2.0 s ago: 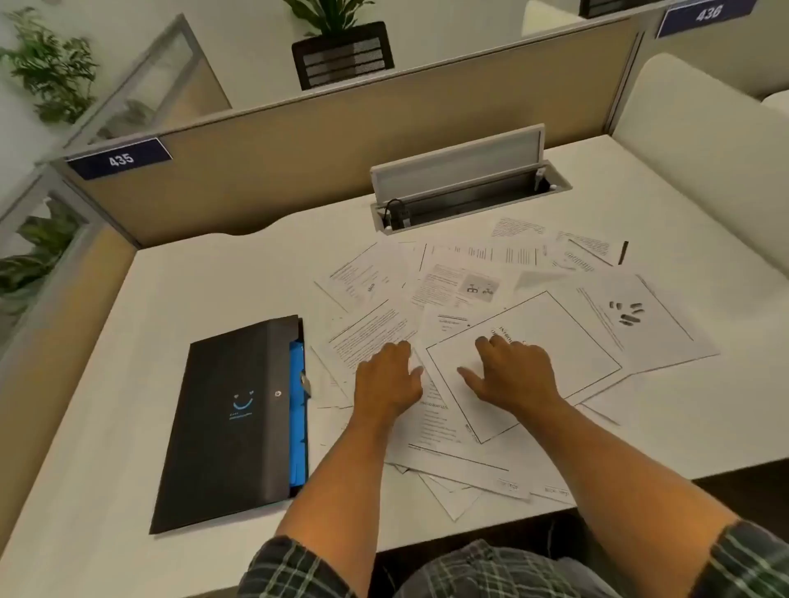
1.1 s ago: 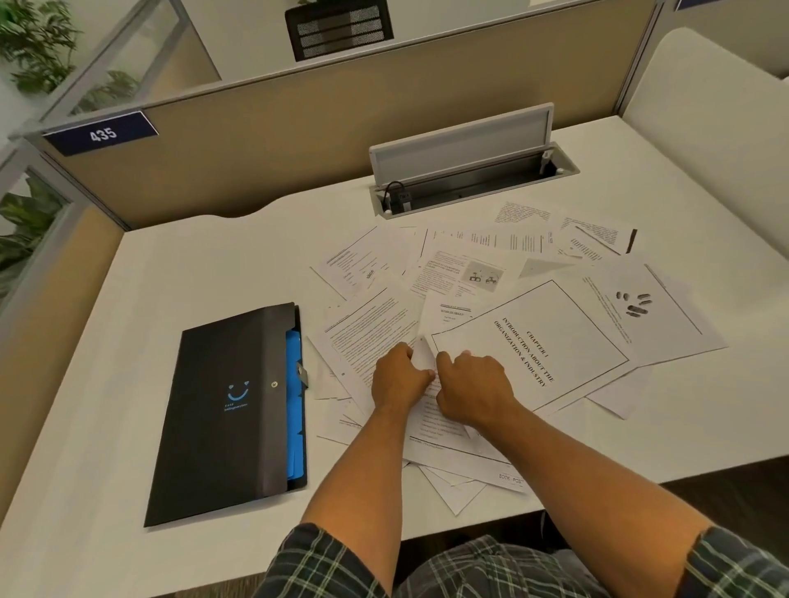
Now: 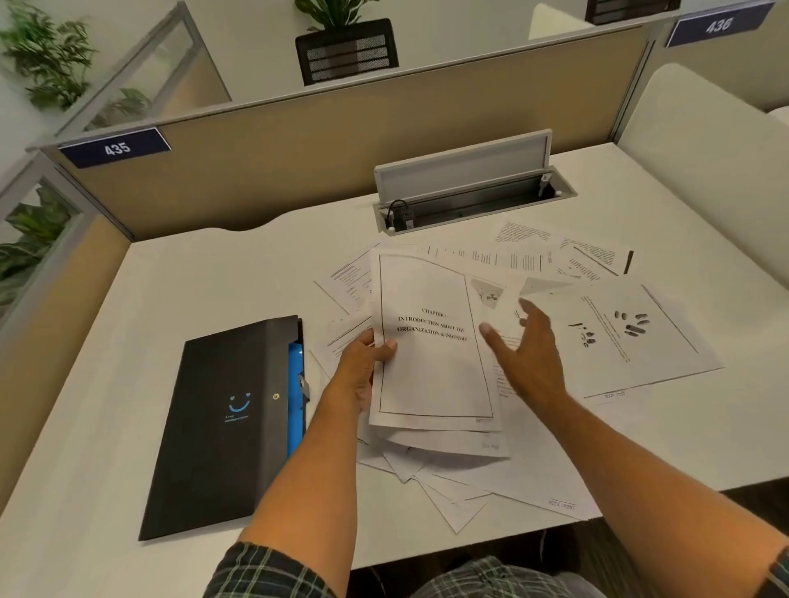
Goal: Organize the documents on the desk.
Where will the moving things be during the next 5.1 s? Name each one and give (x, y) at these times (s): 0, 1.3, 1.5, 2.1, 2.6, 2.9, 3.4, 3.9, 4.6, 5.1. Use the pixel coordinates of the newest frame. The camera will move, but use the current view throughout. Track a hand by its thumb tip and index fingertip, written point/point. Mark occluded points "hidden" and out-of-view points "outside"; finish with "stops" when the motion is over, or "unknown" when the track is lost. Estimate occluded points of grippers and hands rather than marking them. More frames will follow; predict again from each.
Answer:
stack of papers with chapter title page: (432, 342) (440, 317) (441, 317) (431, 366) (428, 367) (426, 365) (420, 360) (381, 345) (468, 362) (491, 276)
sheet half filled with text: (536, 438) (536, 438) (536, 438) (536, 438) (548, 409) (555, 364) (557, 239) (496, 277) (490, 368) (542, 258)
left hand: (397, 347)/(399, 330) (406, 346)/(400, 334) (401, 332)/(398, 323) (395, 371)/(391, 366) (393, 371)/(388, 366) (391, 369)/(380, 363) (387, 366)/(375, 364) (381, 340)/(374, 344) (402, 313)/(432, 329) (460, 300)/(455, 281)
right hand: (483, 327)/(518, 304) (480, 349)/(479, 322) (501, 317)/(505, 320) (524, 378)/(601, 366) (541, 369)/(580, 366) (590, 316)/(590, 326) (600, 196)/(598, 211) (550, 207)/(553, 213) (491, 319)/(491, 314) (528, 285)/(527, 256)

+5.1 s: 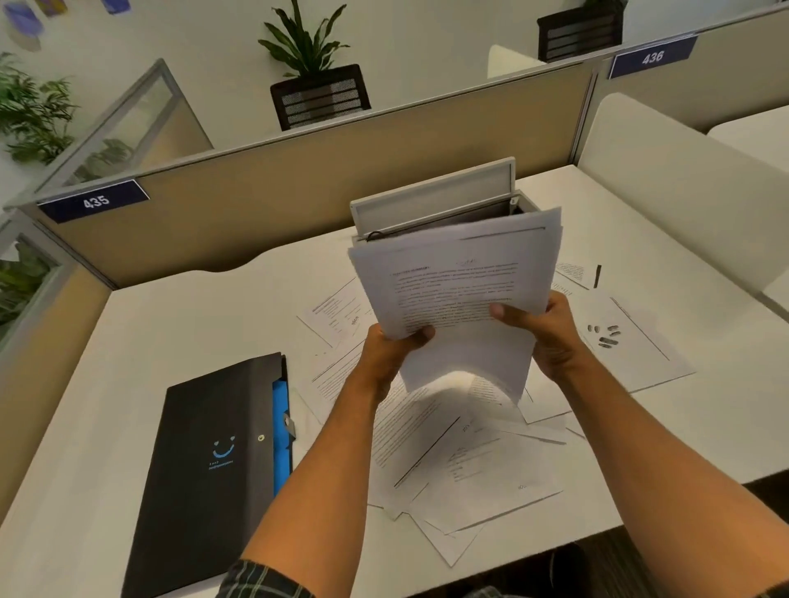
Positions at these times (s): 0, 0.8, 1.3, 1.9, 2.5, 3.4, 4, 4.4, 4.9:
stack of papers with chapter title page: (461, 302) (533, 339) (529, 353) (529, 356) (529, 358) (528, 358) (527, 361) (521, 334) (510, 269)
sheet half filled with text: (461, 302) (537, 315) (537, 311) (527, 312) (526, 310) (525, 305) (528, 326) (514, 325) (500, 269)
sheet with two photos: (450, 315) (450, 315) (450, 315) (450, 315) (449, 314) (448, 306) (434, 236) (450, 212) (420, 310)
left hand: (434, 327)/(429, 309) (422, 340)/(397, 327) (433, 341)/(393, 322) (434, 333)/(393, 310) (445, 322)/(427, 276) (435, 300)/(430, 283) (409, 203)/(391, 193) (420, 167)/(411, 155) (393, 205)/(377, 208)
right hand: (494, 309)/(492, 281) (557, 338)/(565, 333) (553, 346)/(559, 339) (552, 350)/(558, 343) (551, 352)/(556, 344) (550, 353)/(553, 345) (548, 353)/(555, 345) (541, 332)/(546, 322) (485, 293)/(486, 277)

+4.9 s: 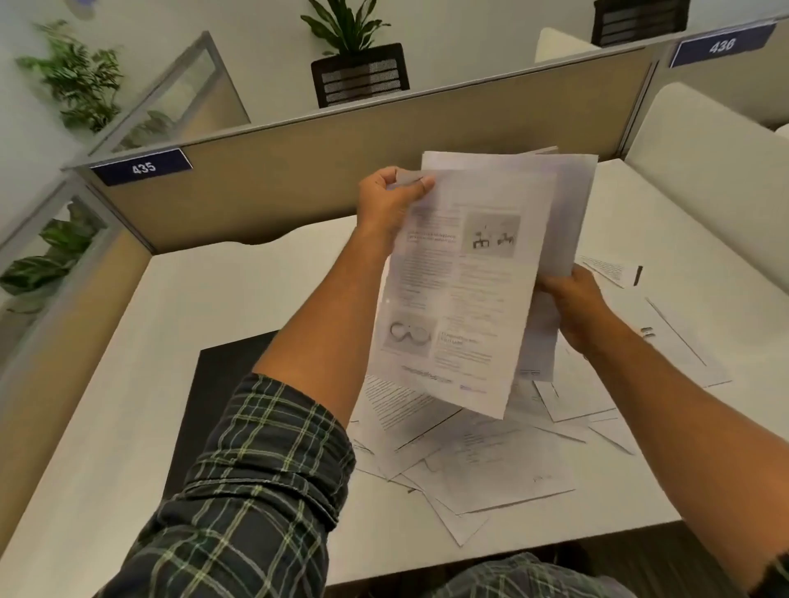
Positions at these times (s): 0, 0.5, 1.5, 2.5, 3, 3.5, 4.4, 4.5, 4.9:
stack of papers with chapter title page: (549, 259) (483, 266) (500, 300) (511, 369) (510, 370) (515, 383) (452, 313) (450, 309) (454, 304)
sheet with two photos: (459, 290) (474, 276) (500, 300) (511, 369) (510, 370) (515, 383) hidden hidden hidden
sheet full of text paragraphs: (407, 413) (407, 413) (407, 413) (401, 383) (408, 375) (409, 277) (446, 312) (450, 307) (454, 302)
left hand: (434, 186)/(418, 187) (422, 179)/(402, 194) (423, 329)/(406, 329) (365, 353)/(336, 348) (395, 353)/(388, 339) (377, 283)/(383, 270) (418, 310)/(404, 293) (423, 306)/(411, 289) (430, 316)/(416, 291)
right hand: (521, 281)/(522, 266) (500, 256)/(497, 247) (523, 300)/(529, 295) (532, 360)/(532, 354) (532, 361)/(532, 355) (535, 364)/(533, 355) (509, 279)/(481, 290) (514, 265)/(476, 273) (476, 307)/(481, 283)

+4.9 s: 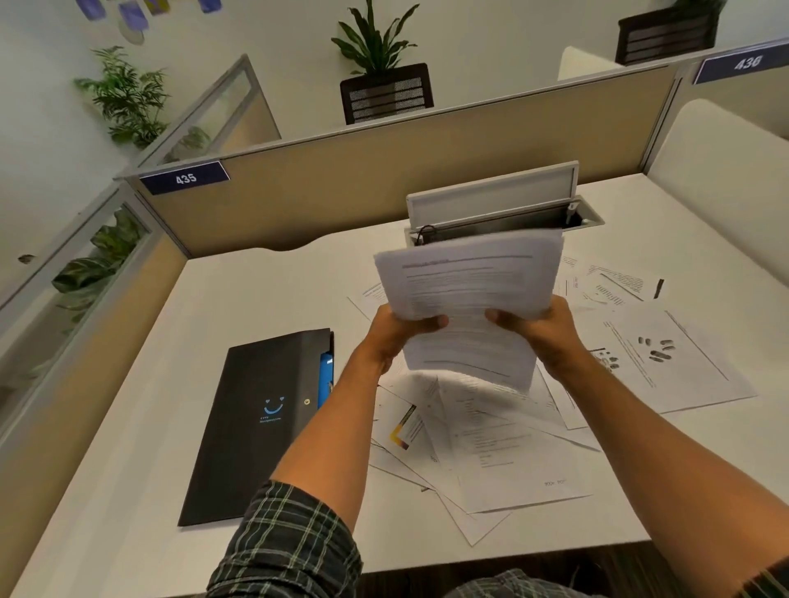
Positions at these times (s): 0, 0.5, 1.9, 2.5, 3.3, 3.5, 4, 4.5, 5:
stack of papers with chapter title page: (471, 308) (463, 315) (455, 360) (470, 353) (446, 380) (444, 380) (431, 372) (448, 349) (446, 275)
sheet with dark capsule drawings: (646, 355) (646, 355) (451, 348) (470, 349) (446, 376) (444, 376) (421, 360) hidden hidden
grey two-column sheet: hidden hidden (553, 342) (553, 342) (543, 360) (544, 329) (487, 291) (445, 329) (426, 275)
left hand: (447, 319)/(435, 295) (438, 322)/(431, 312) (414, 349)/(413, 338) (432, 341)/(403, 326) (417, 371)/(407, 361) (412, 372)/(402, 361) (402, 357)/(395, 348) (399, 331)/(405, 334) (415, 303)/(404, 289)
right hand: (492, 310)/(498, 288) (515, 350)/(529, 330) (493, 370)/(480, 364) (498, 338)/(499, 328) (571, 384)/(595, 380) (592, 338)/(589, 351) (543, 309)/(540, 314) (473, 352)/(475, 336) (461, 313)/(471, 291)

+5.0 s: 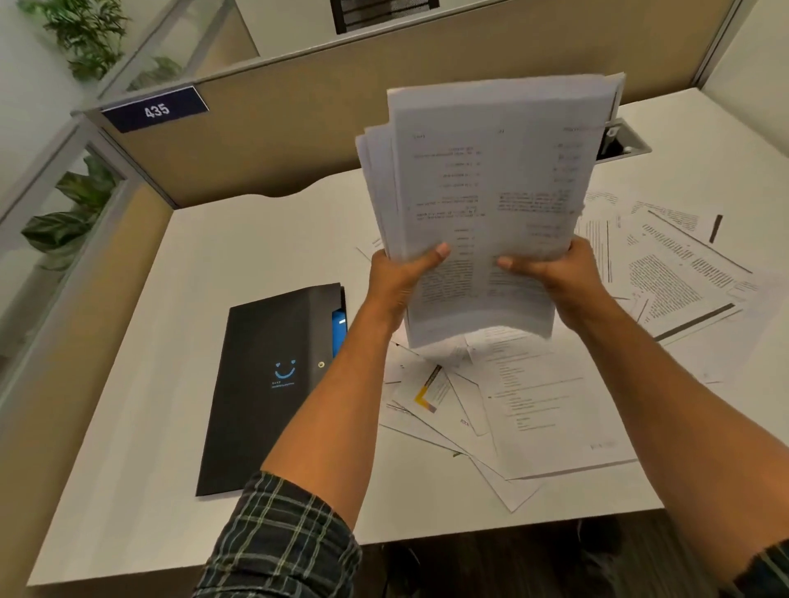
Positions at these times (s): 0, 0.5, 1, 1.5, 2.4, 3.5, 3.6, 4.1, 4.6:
stack of papers with chapter title page: (483, 216) (481, 254) (491, 252) (523, 268) (520, 277) (517, 272) (514, 274) (503, 333) (487, 276)
grey two-column sheet: (489, 212) (476, 253) (488, 241) (525, 249) (527, 248) (527, 250) (524, 254) (523, 325) hidden
sheet with headings and short list: (418, 242) (418, 242) (418, 242) (418, 242) (438, 185) (409, 123) (398, 114) (511, 172) (574, 230)
left hand: (445, 252)/(430, 235) (446, 277)/(435, 248) (442, 279)/(440, 275) (412, 278)/(412, 286) (413, 257)/(373, 258) (322, 132)/(332, 142) (311, 127)/(318, 131) (385, 172)/(389, 185) (425, 215)/(402, 217)
right hand: (503, 262)/(513, 235) (509, 264)/(520, 237) (516, 274)/(519, 267) (543, 291)/(548, 284) (545, 299)/(547, 294) (544, 292)/(550, 284) (542, 293)/(548, 285) (524, 289)/(529, 291) (527, 292)/(540, 300)

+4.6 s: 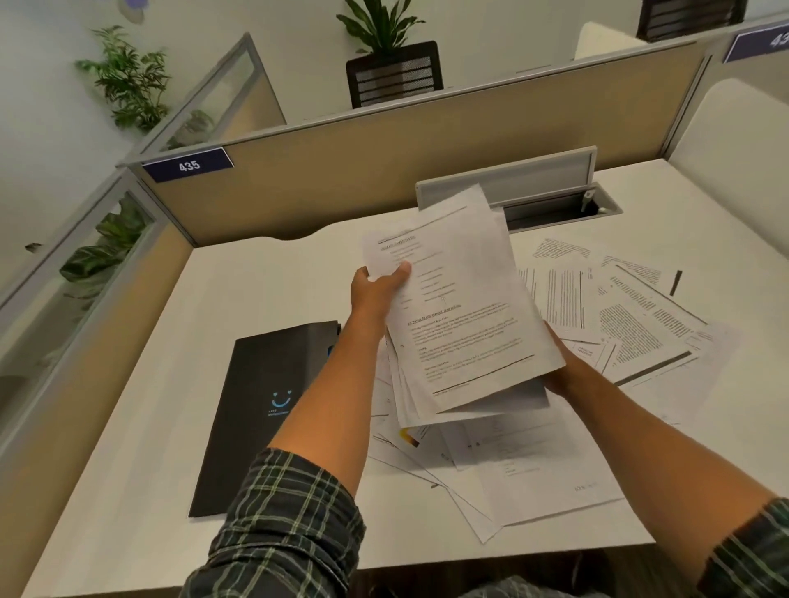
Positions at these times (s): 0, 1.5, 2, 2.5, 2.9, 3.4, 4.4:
stack of papers with chapter title page: (464, 321) (439, 352) (420, 392) (421, 387) (420, 379) (456, 361) (421, 393)
sheet with headings and short list: (461, 302) (439, 353) (420, 394) (421, 389) (420, 381) (399, 360) hidden
question sheet with colored logo: (542, 456) (542, 456) (527, 426) (528, 398) (524, 297) (476, 353) (424, 393)
white sheet with thin ruled line: hidden (587, 356) (587, 356) (587, 356) (587, 356) (587, 356) (536, 366)
left hand: (410, 266)/(392, 266) (414, 345)/(406, 338) (396, 385)/(384, 376) (385, 379)/(381, 368) (385, 372)/(386, 361) (411, 353)/(412, 344) (382, 379)/(374, 374)
right hand: (498, 336)/(508, 343) (498, 351)/(516, 345) (518, 393)/(567, 374) (555, 347)/(552, 353) (582, 265)/(579, 265) (512, 313)/(531, 313) (493, 366)/(528, 341)

